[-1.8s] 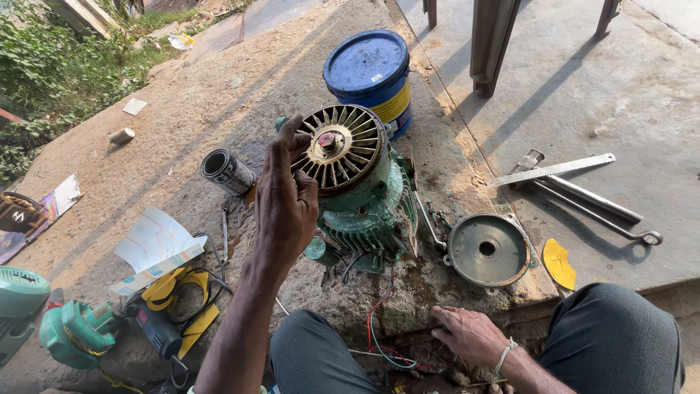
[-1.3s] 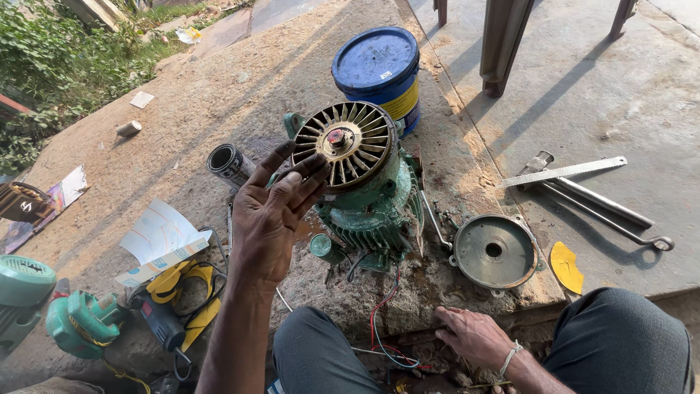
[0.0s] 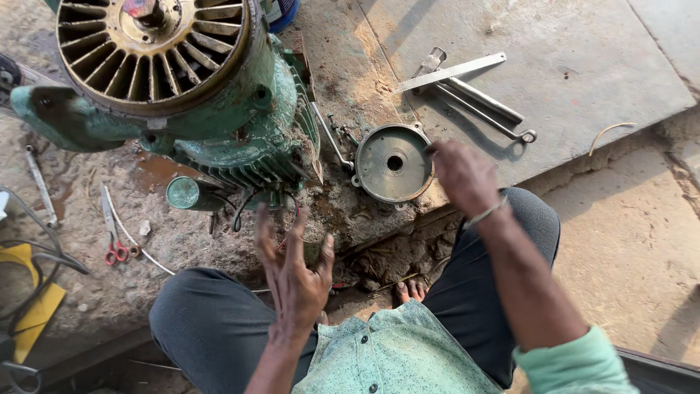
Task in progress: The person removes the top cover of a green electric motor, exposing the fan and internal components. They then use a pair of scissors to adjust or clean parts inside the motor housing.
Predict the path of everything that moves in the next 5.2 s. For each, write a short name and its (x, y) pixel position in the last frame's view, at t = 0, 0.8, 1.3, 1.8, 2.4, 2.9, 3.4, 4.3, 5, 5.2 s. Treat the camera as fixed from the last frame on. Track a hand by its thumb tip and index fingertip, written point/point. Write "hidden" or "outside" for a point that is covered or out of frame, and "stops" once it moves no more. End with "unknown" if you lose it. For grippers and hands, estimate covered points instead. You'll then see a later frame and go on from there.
left hand: (326, 237)/(302, 209) (350, 266)/(339, 243) (355, 265)/(344, 241) (360, 264)/(350, 242) (360, 266)/(348, 243) (356, 267)/(346, 245) stops
right hand: (432, 162)/(428, 157) (440, 162)/(437, 159) (435, 178)/(439, 168) (437, 183)/(437, 175) (404, 228)/(400, 215) (426, 200)/(418, 192) (424, 188)/(426, 185) (420, 211)/(420, 201) (406, 240)/(416, 238) (402, 226)/(409, 220)

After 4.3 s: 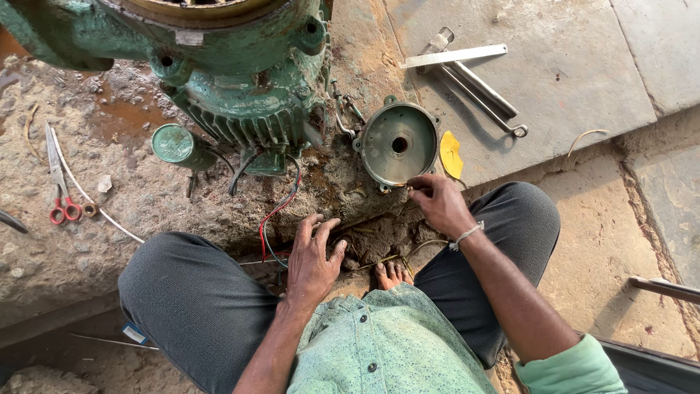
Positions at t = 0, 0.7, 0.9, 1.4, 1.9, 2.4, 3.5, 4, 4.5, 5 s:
red-handled scissors: (59, 184) (59, 184) (59, 184) (59, 184) (59, 184) (59, 184) (51, 162) (48, 175) (107, 222) outside
left hand: (345, 245)/(335, 221) (342, 245)/(332, 222) (343, 246)/(333, 222) (341, 245)/(329, 222) (343, 246)/(332, 221) (341, 244)/(330, 221) (91, 165)/(36, 152) (52, 164)/(15, 154) (135, 232)/(136, 201) outside
right hand: (412, 193)/(411, 183) (396, 221)/(405, 220) (395, 207)/(401, 202) (398, 132)/(394, 109) (413, 138)/(409, 133) (404, 153)/(393, 132) (366, 102)/(364, 63) (354, 150)/(347, 141) (202, 222)/(185, 177) outside

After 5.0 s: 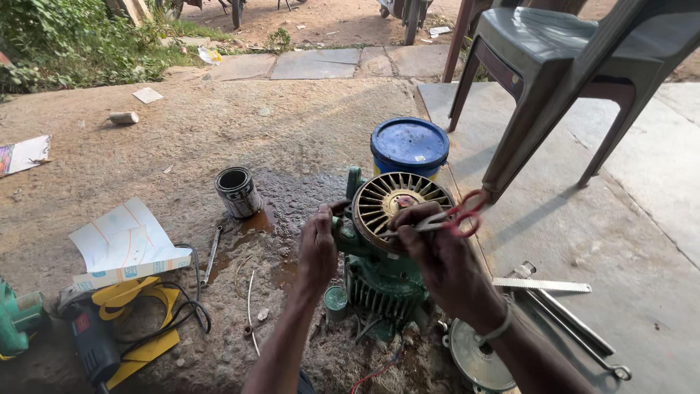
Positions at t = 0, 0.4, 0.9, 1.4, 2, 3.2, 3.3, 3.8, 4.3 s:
red-handled scissors: (443, 220) (422, 212) (378, 193) (428, 127) (495, 145) (494, 206) (525, 201) (465, 243) (452, 244)
left hand: (323, 202)/(342, 199) (327, 210)/(349, 222) (325, 208)/(348, 221) (325, 210)/(349, 224) (309, 209)/(336, 221) (311, 210)/(338, 222) (313, 210)/(340, 221) (317, 209)/(342, 220) (322, 209)/(348, 221)
right hand: (410, 231)/(405, 225) (388, 227)/(390, 220) (360, 209)/(362, 199) (412, 150)/(417, 147) (468, 158)/(467, 160) (461, 223)/(454, 222) (485, 216)/(477, 215) (433, 254)/(433, 246) (419, 253)/(418, 243)

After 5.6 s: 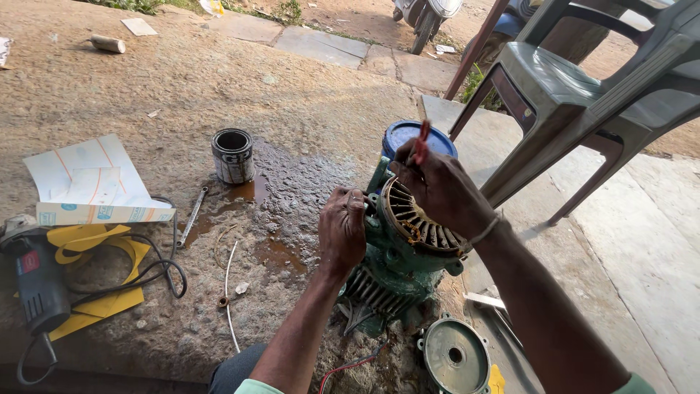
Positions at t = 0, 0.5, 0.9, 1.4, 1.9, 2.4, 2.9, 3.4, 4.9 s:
red-handled scissors: (419, 150) (435, 138) (443, 121) (522, 175) (509, 191) (566, 238) (542, 246) (579, 256) (456, 257)
left hand: (355, 191)/(360, 219) (353, 193)/(361, 220) (352, 192)/(363, 215) (337, 193)/(353, 210) (316, 183)/(337, 200) (425, 269)/(443, 243) (426, 284)/(420, 270) (435, 261)/(431, 250) (362, 226)/(376, 204)
right hand: (397, 169)/(402, 163) (408, 157)/(412, 152) (421, 140)/(424, 142) (495, 187)/(495, 192) (494, 206)/(487, 206) (545, 234)/(531, 231) (517, 249)/(505, 247) (551, 249)/(534, 248) (428, 244)/(426, 231)

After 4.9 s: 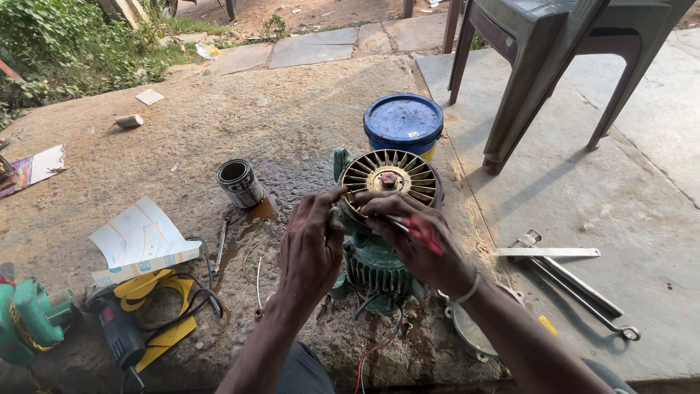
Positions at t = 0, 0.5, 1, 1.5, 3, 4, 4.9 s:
red-handled scissors: (407, 227) (461, 204) (441, 224) (431, 206) (350, 155) (370, 110) (442, 108)
left hand: (335, 218)/(340, 195) (377, 241)/(371, 221) (373, 237)/(365, 223) (365, 283)/(356, 276) (345, 202)/(338, 191) (331, 164)/(338, 155) (339, 158)/(340, 148)
right hand: (376, 221)/(371, 210) (424, 215)/(421, 209) (407, 235)/(407, 225) (399, 221)/(397, 210) (342, 169)/(345, 157) (353, 141)/(355, 136) (418, 126)/(420, 120)

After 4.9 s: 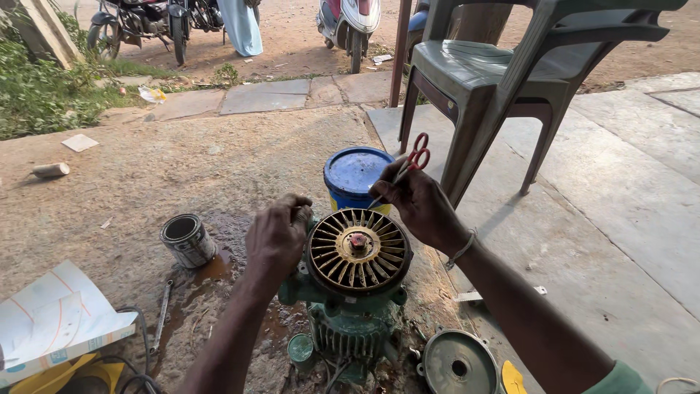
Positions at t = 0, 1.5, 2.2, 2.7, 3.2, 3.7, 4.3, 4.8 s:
red-handled scissors: (404, 170) (389, 174) (357, 167) (470, 187) (439, 209) (472, 223) (440, 238) (333, 180)
left hand: (302, 216)/(303, 205) (297, 236)/(300, 219) (308, 232)/(309, 213) (318, 224)/(313, 212) (377, 229)/(384, 214) (349, 237)/(354, 218) (281, 284)/(282, 272) (270, 307)/(269, 294)
right hand: (382, 186)/(384, 180) (391, 204)/(391, 196) (354, 190)/(352, 181) (449, 198)/(439, 197) (428, 218)/(422, 220) (439, 237)/(437, 234) (408, 260)/(406, 253) (319, 211)/(325, 196)

